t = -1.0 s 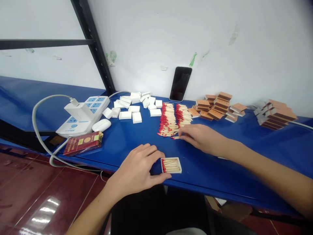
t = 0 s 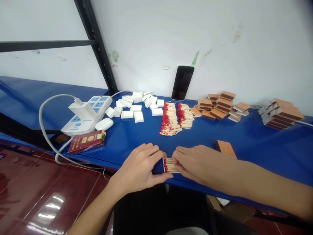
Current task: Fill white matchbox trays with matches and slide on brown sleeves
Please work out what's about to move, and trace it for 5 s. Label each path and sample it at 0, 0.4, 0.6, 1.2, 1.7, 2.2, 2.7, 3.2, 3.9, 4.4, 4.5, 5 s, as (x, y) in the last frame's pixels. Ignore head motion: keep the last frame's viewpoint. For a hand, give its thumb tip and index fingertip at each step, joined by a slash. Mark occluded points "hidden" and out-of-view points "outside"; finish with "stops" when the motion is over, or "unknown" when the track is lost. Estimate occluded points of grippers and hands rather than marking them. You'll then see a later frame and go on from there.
red-tipped match: hidden hidden (179, 132) (171, 160) hidden hidden hidden hidden hidden hidden hidden hidden
red-tipped match: hidden hidden hidden (171, 138) (171, 138) (167, 141) (174, 157) hidden hidden hidden hidden hidden
red-tipped match: hidden hidden hidden hidden hidden hidden hidden hidden hidden (177, 133) (177, 137) (172, 158)
right hand: (182, 166)/(184, 170) (180, 135)/(180, 138) (180, 132)/(179, 135) (177, 159)/(180, 162) (176, 140)/(177, 141) (175, 142)/(178, 145) (184, 159)/(188, 161) (178, 160)/(179, 166) (178, 131)/(177, 134) (179, 134)/(179, 135) (180, 140)/(181, 141) (179, 163)/(182, 167)

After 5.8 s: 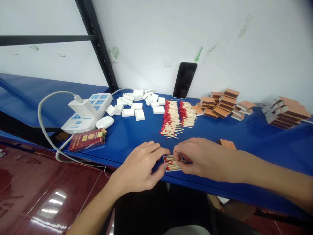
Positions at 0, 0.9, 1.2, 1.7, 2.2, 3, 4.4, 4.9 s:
brown matchbox sleeve: (227, 145) (227, 145) (227, 145) (227, 145) (227, 145) (227, 145) hidden (218, 162)
red-tipped match: (179, 133) (179, 133) (179, 133) (175, 137) (174, 141) (173, 157) hidden hidden
left hand: (165, 164)/(171, 159) (169, 167)/(170, 164) (170, 167)/(169, 163) (170, 168)/(166, 166) (169, 167)/(161, 165) (170, 168)/(170, 159) (169, 168)/(176, 163) (170, 165)/(173, 146)
right hand: (182, 163)/(185, 167) (179, 160)/(185, 164) (179, 160)/(184, 168) (178, 138)/(178, 140) (181, 141)/(185, 146) (184, 162)/(189, 169) (184, 137)/(183, 136) (213, 169)/(204, 147)

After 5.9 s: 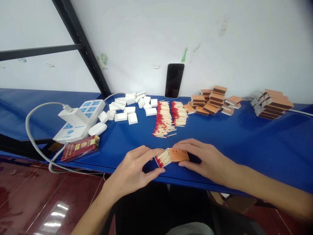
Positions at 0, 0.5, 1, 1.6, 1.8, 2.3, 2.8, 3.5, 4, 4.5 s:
brown matchbox sleeve: (179, 155) (167, 175) (280, 115) (275, 118) (273, 119) (269, 121) stops
white matchbox tray: (133, 118) (133, 118) (133, 118) (132, 122) (135, 119) (159, 157) (172, 156) (165, 159) (168, 160) (169, 161)
brown matchbox sleeve: (234, 101) (234, 101) (234, 101) (234, 101) (234, 99) (223, 137) hidden hidden (226, 137) (226, 137)
small bunch of matches: hidden hidden hidden hidden hidden hidden hidden (169, 141) (171, 146) (174, 147)
left hand: (162, 168)/(164, 151) (166, 199)/(166, 155) (134, 130)/(133, 118) (133, 127)/(131, 127) (136, 124)/(135, 123) (160, 161)/(160, 156) (172, 169)/(169, 157) (162, 169)/(168, 150) (167, 171)/(167, 144) (165, 168)/(166, 155)
right hand: (182, 162)/(173, 150) (171, 186)/(162, 178) (283, 120)/(276, 113) (237, 102)/(237, 93) (234, 100)/(233, 94) (207, 135)/(205, 125) (171, 128)/(172, 125) (173, 141)/(179, 143) (180, 145)/(180, 146) (179, 149)/(180, 155)

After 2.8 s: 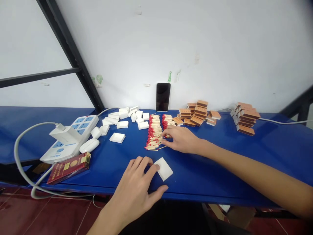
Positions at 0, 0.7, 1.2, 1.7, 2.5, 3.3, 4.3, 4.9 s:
white matchbox tray: (163, 169) (157, 172) (160, 174) (160, 174) (160, 176) (158, 176) (157, 167) (158, 167)
small bunch of matches: hidden (160, 154) (163, 159) (164, 160) (159, 174) (157, 181) (158, 172) (158, 172)
red-tipped match: hidden hidden hidden hidden (160, 159) (160, 159) (165, 159) (159, 168)
left hand: (163, 183)/(160, 170) (154, 183)/(159, 163) (158, 185)/(158, 157) (157, 182)/(158, 169) (161, 186)/(158, 171) (159, 186)/(156, 172) (159, 180)/(154, 166) (157, 177)/(154, 164)
right hand: (162, 141)/(163, 137) (164, 154)/(169, 155) (170, 157)/(171, 159) (168, 162)/(170, 167) (164, 172)/(166, 178) (160, 178)/(161, 184) (169, 159)/(172, 161) (169, 154)/(172, 158)

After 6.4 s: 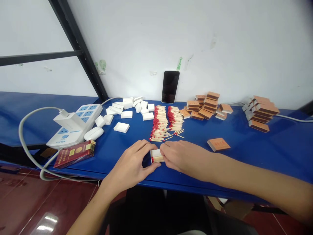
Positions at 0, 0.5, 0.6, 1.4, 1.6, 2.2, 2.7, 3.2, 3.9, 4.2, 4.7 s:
white matchbox tray: (158, 156) (159, 157) (159, 156) (159, 161) (159, 162) (157, 162) (161, 163) (161, 163) (161, 163) (160, 163) (157, 162)
red-tipped match: hidden (166, 141) (166, 143) (162, 147) (167, 150) (157, 163) hidden hidden hidden hidden hidden
red-tipped match: hidden hidden hidden hidden hidden (180, 137) (179, 135) (178, 137) (175, 153) (163, 160) hidden
left hand: (158, 162)/(159, 151) (158, 163)/(157, 154) (158, 164)/(157, 155) (159, 168)/(158, 157) (158, 171)/(158, 158) (159, 170)/(158, 159) (161, 171)/(160, 158) (161, 171)/(160, 158) (161, 172)/(160, 159) (161, 171)/(159, 159) (160, 169)/(155, 160)
right hand: (167, 159)/(168, 160) (172, 139)/(172, 143) (169, 142)/(171, 146) (165, 147)/(166, 149) (173, 151)/(177, 153) (168, 164)/(169, 165) (181, 134)/(179, 132) (182, 135)/(183, 137) (182, 152)/(184, 154) (167, 160)/(170, 162) (162, 163)/(164, 165)

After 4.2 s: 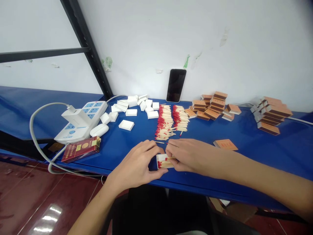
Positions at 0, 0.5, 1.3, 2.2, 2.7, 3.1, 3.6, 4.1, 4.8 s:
small bunch of matches: hidden hidden hidden hidden (178, 132) (163, 145) (162, 142) (161, 143) (163, 157)
left hand: (166, 169)/(164, 157) (165, 168)/(160, 158) (166, 165)/(164, 154) (164, 166)/(161, 154) (165, 167)/(162, 156) (164, 167)/(162, 157) (162, 172)/(160, 161) (160, 172)/(157, 160) (163, 169)/(159, 157)
right hand: (172, 159)/(175, 161) (167, 161)/(169, 164) (189, 144)/(191, 149) (180, 140)/(178, 141) (184, 134)/(183, 136) (168, 148)/(169, 150) (163, 143)/(162, 141) (163, 142)/(164, 144) (170, 156)/(175, 159)

